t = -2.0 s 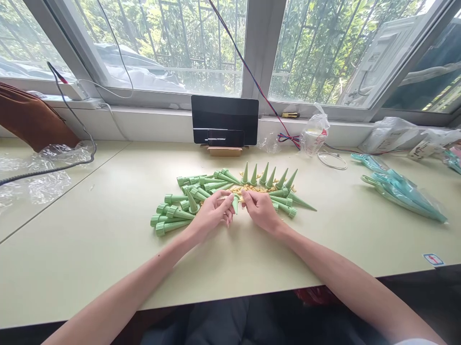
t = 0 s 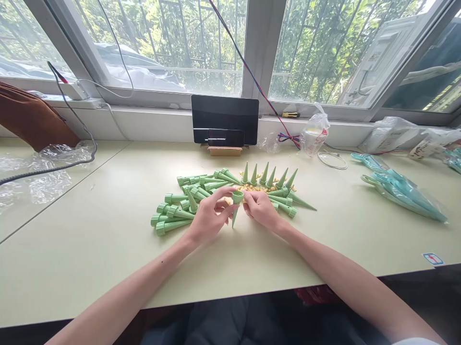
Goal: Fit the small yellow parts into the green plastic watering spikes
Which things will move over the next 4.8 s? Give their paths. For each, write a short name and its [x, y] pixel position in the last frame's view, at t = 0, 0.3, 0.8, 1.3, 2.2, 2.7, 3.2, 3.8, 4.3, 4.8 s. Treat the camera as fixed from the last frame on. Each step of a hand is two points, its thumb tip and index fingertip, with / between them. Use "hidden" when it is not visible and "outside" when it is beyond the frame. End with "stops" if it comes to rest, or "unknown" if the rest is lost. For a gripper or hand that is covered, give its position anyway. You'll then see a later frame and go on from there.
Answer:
left hand: [239, 206]/[238, 192] [238, 207]/[241, 194] [241, 214]/[243, 200] [240, 212]/[238, 216] [242, 211]/[241, 199] [239, 208]/[242, 203] [235, 195]/[235, 203] [238, 201]/[236, 197] [237, 205]/[236, 195] [236, 205]/[239, 195]

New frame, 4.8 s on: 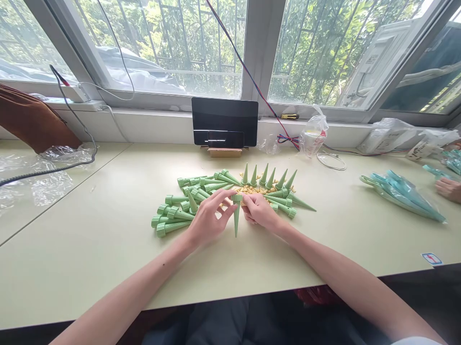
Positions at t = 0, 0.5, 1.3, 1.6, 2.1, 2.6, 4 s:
green plastic watering spike: [237, 211] [237, 206] [239, 199] [240, 199] [240, 201] [239, 203] [239, 196]

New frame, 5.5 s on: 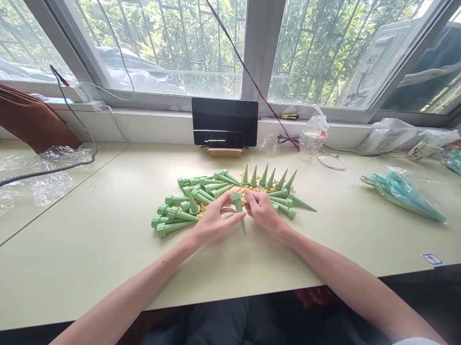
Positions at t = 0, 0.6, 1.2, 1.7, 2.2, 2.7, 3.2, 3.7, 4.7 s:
left hand: [246, 213]/[246, 194] [241, 212]/[231, 212] [235, 208]/[239, 201] [237, 212]/[244, 202] [232, 204]/[244, 202] [238, 205]/[242, 209] [241, 210]/[238, 192] [242, 211]/[235, 195] [237, 209]/[244, 198]

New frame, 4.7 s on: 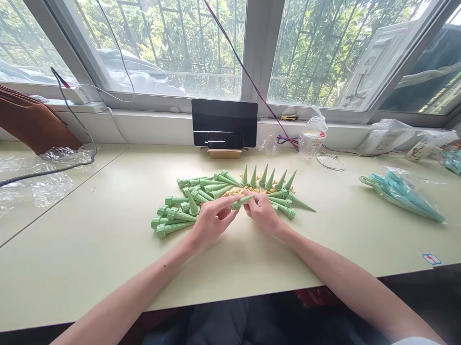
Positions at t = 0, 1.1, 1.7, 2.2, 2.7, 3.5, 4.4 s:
green plastic watering spike: [241, 202] [241, 209] [241, 212] [240, 210] [240, 210] [237, 206] [238, 205]
left hand: [236, 209]/[244, 198] [239, 205]/[244, 202] [242, 212]/[242, 194] [242, 212]/[237, 193] [244, 211]/[239, 205] [240, 210]/[237, 211] [233, 200]/[231, 206]

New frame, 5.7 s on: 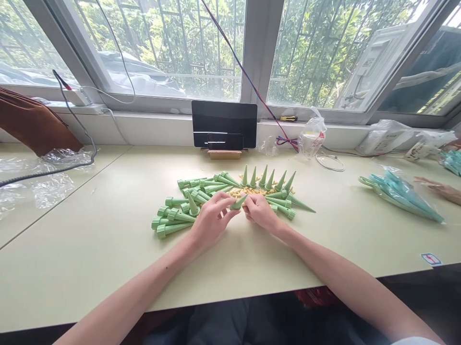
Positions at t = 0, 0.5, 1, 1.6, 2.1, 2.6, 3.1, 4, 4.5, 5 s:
left hand: [238, 211]/[240, 204] [240, 209]/[240, 212] [242, 210]/[238, 212] [237, 207]/[235, 214] [240, 208]/[239, 214] [237, 214]/[245, 209] [238, 212]/[245, 208] [242, 211]/[243, 211] [242, 209]/[235, 215] [243, 210]/[238, 214]
right hand: [240, 194]/[250, 211] [239, 196]/[248, 214] [239, 197]/[246, 216] [241, 200]/[248, 215] [238, 202]/[247, 215] [238, 199]/[248, 216] [238, 199]/[250, 213] [238, 203]/[248, 215] [239, 199]/[248, 214] [239, 199]/[249, 217]

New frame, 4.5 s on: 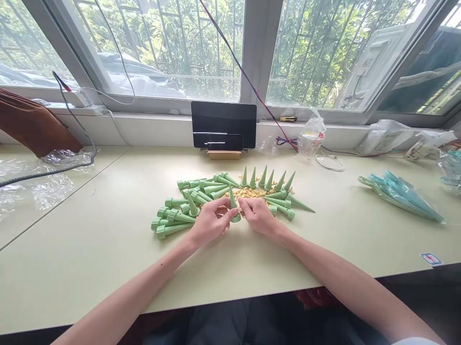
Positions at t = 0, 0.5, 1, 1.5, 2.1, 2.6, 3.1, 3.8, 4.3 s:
green plastic watering spike: [234, 206] [234, 207] [233, 209] [231, 208] [227, 211] stops
left hand: [241, 210]/[234, 216] [243, 210]/[237, 214] [241, 209]/[238, 214] [238, 204]/[239, 207] [237, 202]/[234, 207] stops
right hand: [239, 199]/[248, 215] [239, 199]/[248, 217] [238, 202]/[247, 216] [235, 202]/[245, 215] [233, 210]/[243, 220] [233, 212]/[240, 221] stops

